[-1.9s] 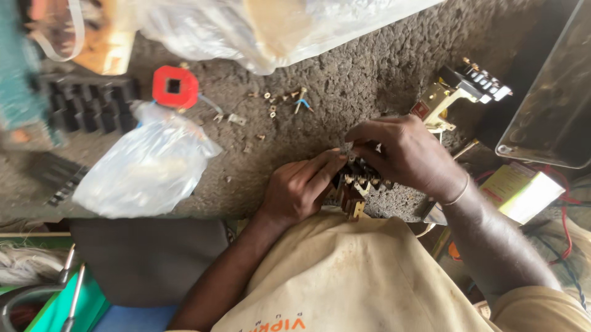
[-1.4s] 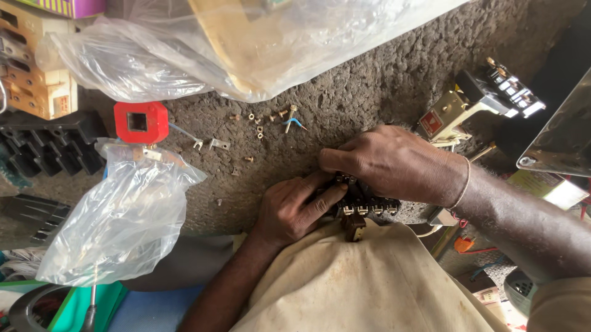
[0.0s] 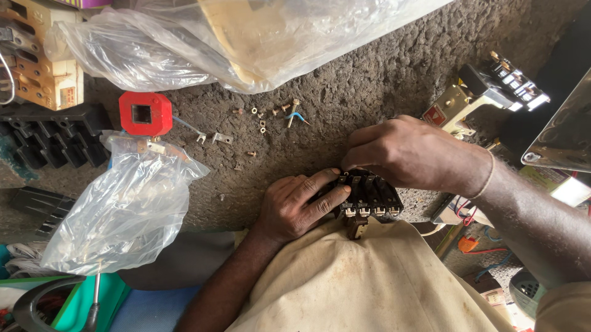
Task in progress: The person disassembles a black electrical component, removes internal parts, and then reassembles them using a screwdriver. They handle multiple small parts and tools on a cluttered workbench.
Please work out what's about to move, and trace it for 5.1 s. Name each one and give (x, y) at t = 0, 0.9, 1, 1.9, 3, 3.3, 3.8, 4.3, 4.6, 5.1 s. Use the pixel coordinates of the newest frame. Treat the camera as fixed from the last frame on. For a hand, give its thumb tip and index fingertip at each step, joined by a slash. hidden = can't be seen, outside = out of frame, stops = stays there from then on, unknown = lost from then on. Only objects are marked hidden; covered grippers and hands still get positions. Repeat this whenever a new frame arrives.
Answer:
black contactor block with brass base plate: (367, 200) (364, 193) (365, 192) (360, 202) (351, 210) (359, 191) (371, 179) (372, 185) stops
yellow-handled screwdriver: hidden hidden (493, 190) (503, 221) (497, 218) (456, 290) (378, 225) (368, 218) (367, 214) (361, 178)
left hand: (350, 223)/(348, 188) (347, 227)/(346, 179) (346, 219)/(345, 179) (345, 207)/(336, 185) (339, 208)/(328, 201) (348, 194)/(334, 187) (352, 185)/(338, 174) (349, 191)/(341, 183) stops
right hand: (351, 168)/(342, 169) (457, 156)/(457, 145) (457, 161)/(458, 154) (499, 189)/(504, 185) (463, 236)/(475, 224) (429, 283)/(438, 271) (372, 223)/(379, 220) (364, 218)/(374, 218) (361, 217)/(375, 216) (366, 189)/(373, 189)

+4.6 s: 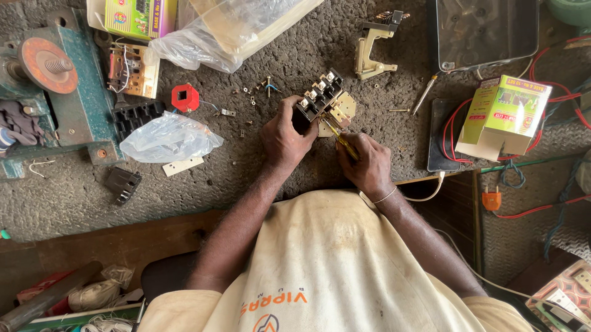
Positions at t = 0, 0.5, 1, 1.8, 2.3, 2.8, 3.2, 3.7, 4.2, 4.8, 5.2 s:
yellow-handled screwdriver: (341, 140) (339, 131) (342, 130) (345, 132) (342, 129) (345, 130) (344, 131) (345, 129) (342, 126) (345, 131) (346, 131)
right hand: (339, 146)/(346, 138) (344, 135)/(356, 143) (342, 135)/(352, 135) (341, 134)/(351, 130) (341, 133)/(352, 132) (341, 130)/(354, 133) (342, 132)/(356, 130) (344, 132)/(356, 129) (346, 131)/(353, 128) (343, 133)/(357, 129) (340, 136)/(356, 130)

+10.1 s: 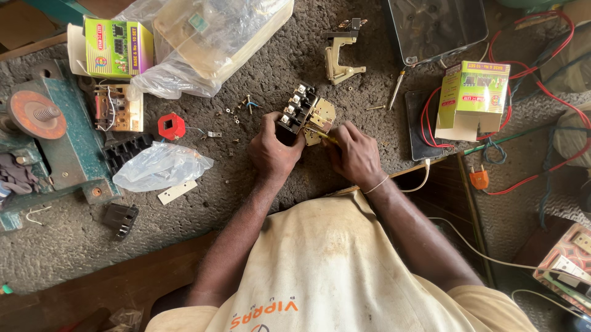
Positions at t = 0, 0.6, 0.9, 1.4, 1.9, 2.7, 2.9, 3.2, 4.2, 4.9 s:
black contactor block with brass base plate: (305, 113) (304, 113) (305, 114) (304, 112) (304, 111) (314, 110) (313, 108) (311, 107) (317, 105) (320, 106)
left hand: (300, 130)/(280, 116) (299, 131)/(280, 116) (300, 130)/(279, 114) (299, 130)/(281, 115) (299, 130)/(280, 114) (304, 129)/(289, 113) (304, 127)/(288, 112) (305, 124)/(288, 109) (308, 123)/(292, 106) (310, 125)/(295, 107)
right hand: (323, 139)/(335, 137) (327, 136)/(338, 140) (326, 136)/(335, 135) (327, 134)/(336, 131) (324, 140)/(334, 133) (330, 142)/(339, 137) (330, 142)/(341, 139) (331, 141)/(338, 135) (336, 137)/(345, 133) (341, 138)/(349, 134)

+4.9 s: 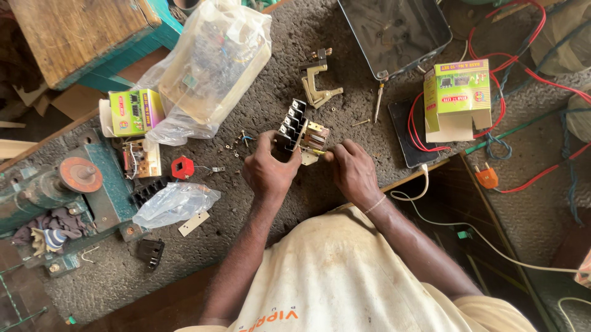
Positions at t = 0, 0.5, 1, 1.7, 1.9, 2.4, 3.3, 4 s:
black contactor block with brass base plate: (301, 131) (298, 133) (286, 136) (279, 127) (273, 126) (277, 130) (285, 140) (302, 152)
yellow-handled screwdriver: (319, 152) (326, 155) (336, 168) (324, 165) (328, 158) (336, 163) (355, 174) (350, 162)
left hand: (295, 149)/(278, 136) (294, 150)/(275, 138) (285, 151)/(266, 142) (278, 161)/(263, 134) (274, 163)/(261, 134) (266, 154)/(276, 125) (286, 160)/(265, 140) (302, 167)/(280, 148)
right hand: (327, 156)/(334, 152) (327, 162)/(334, 156) (313, 170)/(312, 163) (309, 167)/(311, 163) (318, 165)/(319, 158) (363, 142)/(360, 145) (330, 178)/(323, 168) (354, 164)/(353, 147)

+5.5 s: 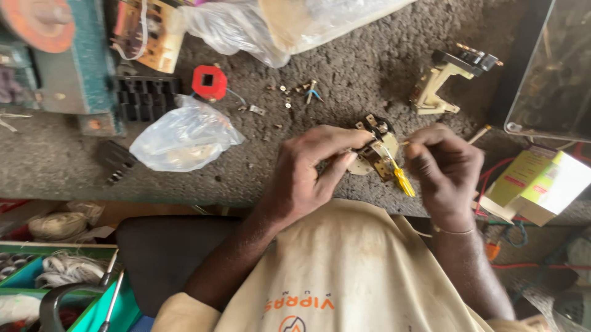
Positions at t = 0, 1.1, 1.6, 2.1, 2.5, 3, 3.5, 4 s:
left hand: (354, 158)/(362, 136) (356, 112)/(356, 108) (365, 128)/(370, 122) (371, 120)/(367, 108) (369, 123)/(367, 116) (350, 129)/(367, 120) (344, 126)/(367, 119) (334, 178)/(364, 114)
right hand: (412, 148)/(411, 153) (386, 127)/(384, 116) (386, 139)/(397, 135) (387, 136)/(393, 135) (380, 145)/(395, 134) (382, 140)/(397, 130) (379, 145)/(395, 130) (378, 145)/(395, 131)

